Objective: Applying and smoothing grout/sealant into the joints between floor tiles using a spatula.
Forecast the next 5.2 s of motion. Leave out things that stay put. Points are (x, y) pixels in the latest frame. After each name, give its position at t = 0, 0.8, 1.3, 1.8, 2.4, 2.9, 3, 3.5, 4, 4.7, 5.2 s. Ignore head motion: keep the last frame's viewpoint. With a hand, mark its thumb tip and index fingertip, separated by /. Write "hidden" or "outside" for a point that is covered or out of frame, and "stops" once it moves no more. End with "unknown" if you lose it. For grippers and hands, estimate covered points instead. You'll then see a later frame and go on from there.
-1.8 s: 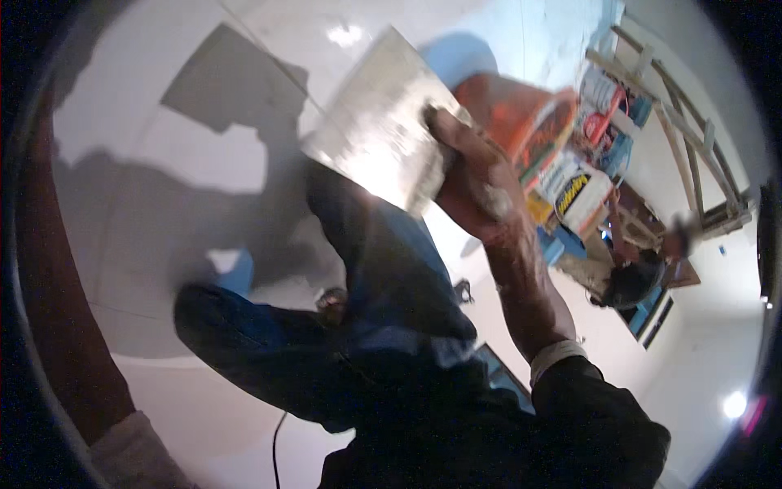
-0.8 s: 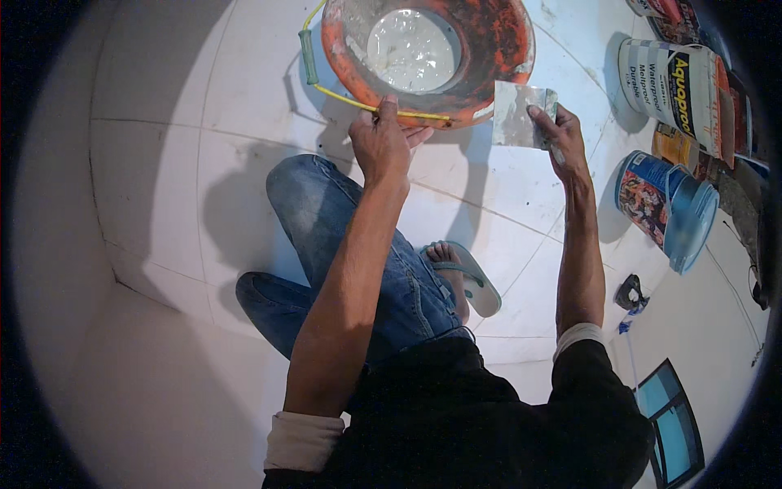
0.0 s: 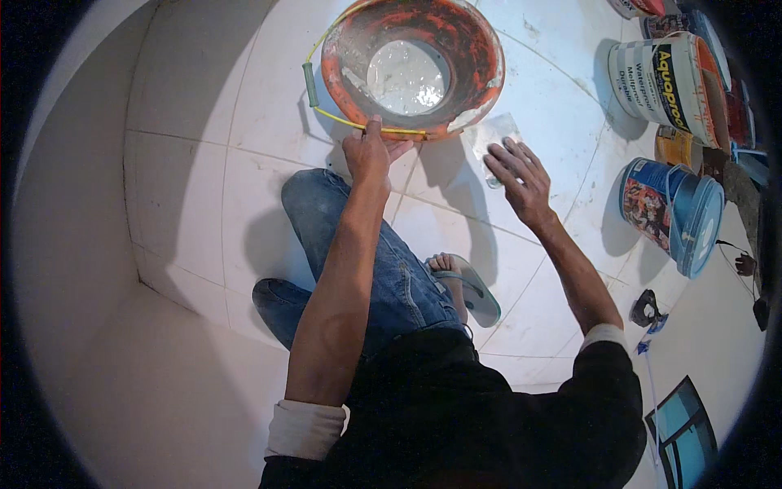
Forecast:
flat metal spatula: (492, 144) (531, 81) (453, 73) (503, 72) (522, 150) (495, 128) (512, 135) (483, 102) (468, 49) (515, 63) (371, 74)
left hand: (375, 115)/(379, 120) (378, 115)/(382, 123) (383, 115)/(385, 123) (383, 114)/(390, 122) (379, 110)/(383, 115) (381, 109)/(385, 114) (383, 108)/(385, 114) (385, 109)/(389, 115) (387, 135)/(380, 133) (224, 305)/(224, 295) (228, 302)/(229, 301)
right hand: (505, 169)/(486, 154) (529, 69)/(533, 77) (468, 66)/(470, 61) (507, 69)/(509, 63) (529, 149)/(527, 150) (500, 154)/(485, 136) (523, 153)/(510, 135) (493, 83)/(495, 85) (486, 60)/(478, 43) (502, 66)/(514, 66) (369, 78)/(394, 58)

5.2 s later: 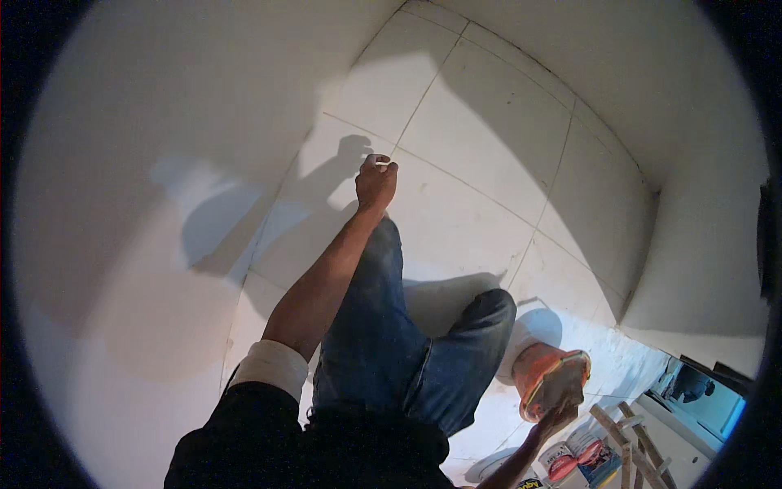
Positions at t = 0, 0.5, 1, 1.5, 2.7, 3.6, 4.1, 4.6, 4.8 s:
flat metal spatula: (563, 384) (587, 373) (544, 407) (542, 388) (549, 398) (569, 189) (465, 47) (462, 49) (488, 62)
left hand: (396, 166)/(390, 160) (407, 99)/(394, 86) (405, 102)/(394, 87) (401, 175)/(393, 157) (404, 159)/(398, 140) (431, 86)/(425, 73) (433, 83)/(421, 67) (436, 89)/(423, 71) (436, 90)/(422, 71)
right hand: (568, 392)/(565, 391) (581, 377)/(590, 376) (557, 409)/(558, 411) (541, 381)/(540, 385) (555, 405)/(553, 398) (578, 205)/(571, 198) (483, 58)/(473, 49) (490, 53)/(473, 49) (498, 59)/(481, 56)

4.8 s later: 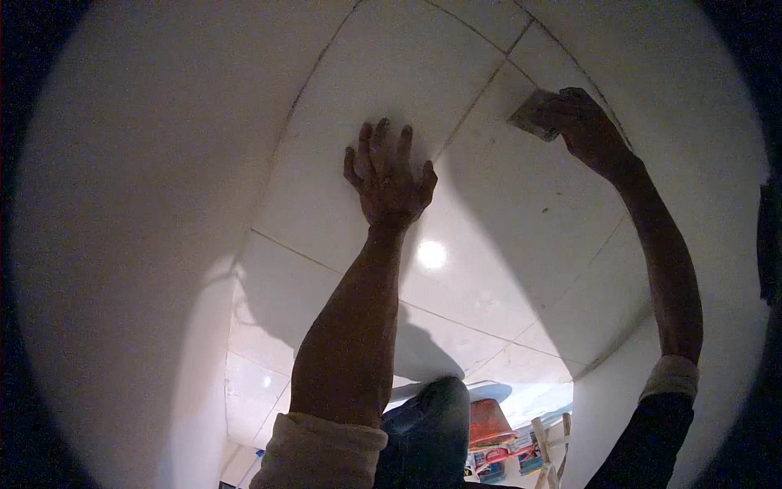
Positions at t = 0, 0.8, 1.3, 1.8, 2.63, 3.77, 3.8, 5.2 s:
flat metal spatula: (536, 114) (525, 120) (536, 133) (485, 156) (508, 57) (518, 112) (524, 115) (498, 118)
right hand: (556, 110)/(527, 98) (549, 126)/(520, 105) (562, 123)/(533, 115) (520, 143)/(491, 129) (542, 84)/(517, 63) (533, 108)/(511, 91) (539, 112)/(514, 94) (526, 137)/(499, 118)

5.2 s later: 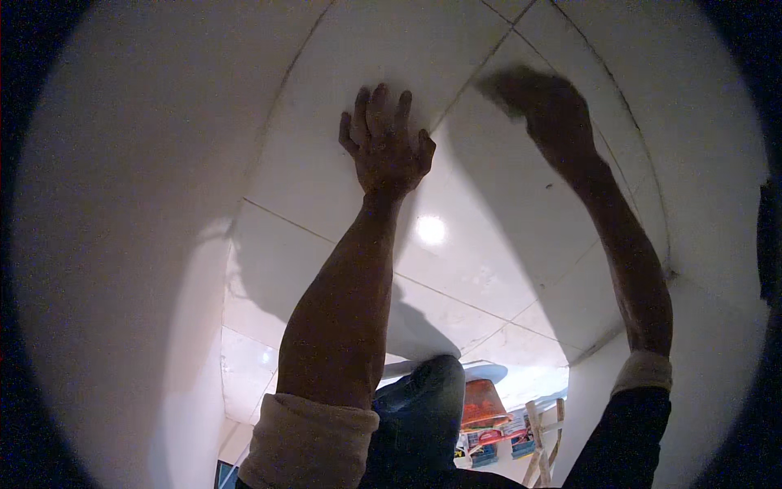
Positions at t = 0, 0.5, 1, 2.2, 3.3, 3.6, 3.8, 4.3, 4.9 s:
flat metal spatula: (503, 89) (481, 41) (496, 74) (488, 128) (493, 143) (479, 89) (524, 135) (513, 161) (590, 156)
left hand: (420, 132)/(405, 94) (421, 131)/(406, 94) (421, 134)/(406, 95) (421, 131)/(406, 96) (411, 134)/(408, 93) (378, 147)/(359, 116) (376, 152)/(355, 120) (375, 154)/(354, 124) (369, 150)/(350, 123)
right hand: (532, 110)/(504, 90) (518, 71)/(493, 52) (527, 109)/(506, 90) (521, 133)/(493, 112) (511, 170)/(487, 147) (512, 114)/(484, 97) (534, 143)/(514, 120) (531, 174)/(512, 157) (593, 181)/(587, 160)

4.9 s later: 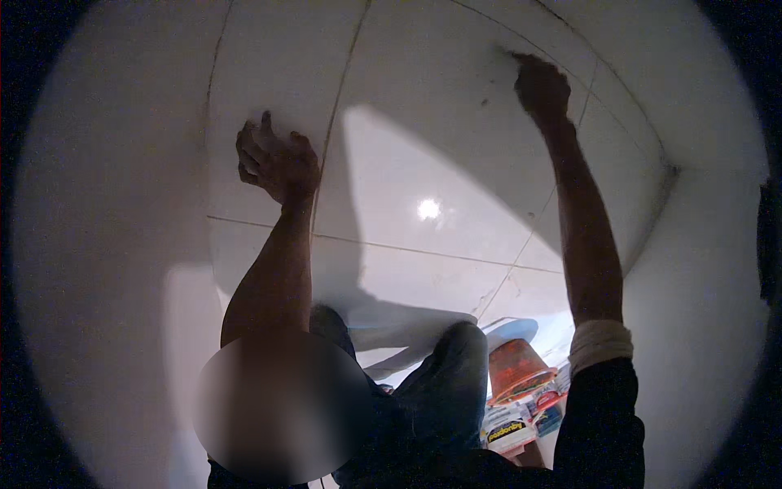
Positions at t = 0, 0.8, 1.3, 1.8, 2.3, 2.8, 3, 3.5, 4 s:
flat metal spatula: (513, 56) (497, 150) (561, 81) (537, 101) (510, 62) (522, 57) (457, 106) (500, 5) outside
right hand: (528, 79)/(513, 62) (510, 169)/(496, 152) (568, 101)/(563, 86) (553, 114)/(542, 92) (519, 94)/(509, 69) (525, 83)/(511, 58) (489, 93)/(470, 75) (514, 28)/(495, 4) (522, 25)/outside

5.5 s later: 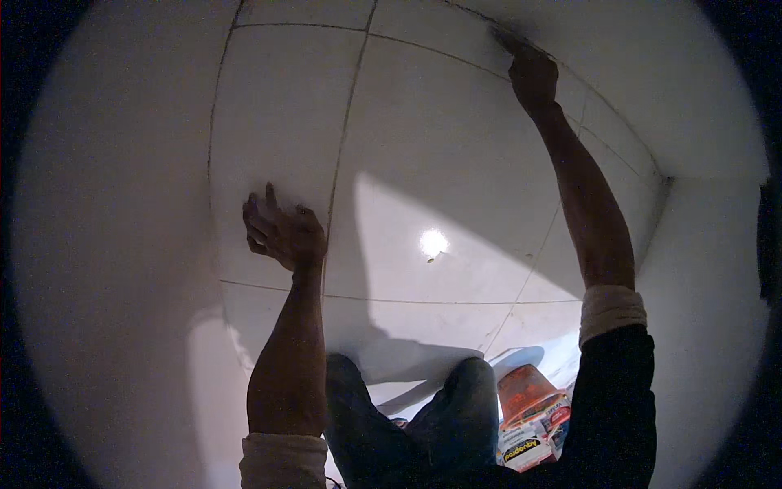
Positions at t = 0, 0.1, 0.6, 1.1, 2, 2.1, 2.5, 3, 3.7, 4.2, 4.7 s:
flat metal spatula: (505, 39) (506, 60) (508, 35) (523, 62) (530, 45) (520, 65) (482, 27) (452, 19) (420, 13) (408, 6) outside
right hand: (525, 72)/(506, 47) (521, 71)/(503, 47) (528, 67)/(509, 45) (539, 80)/(520, 54) (547, 79)/(529, 56) (543, 78)/(525, 56) (501, 49)/(479, 29) (474, 34)/(448, 15) (442, 19)/(416, 2) (424, 12)/outside (427, 14)/outside

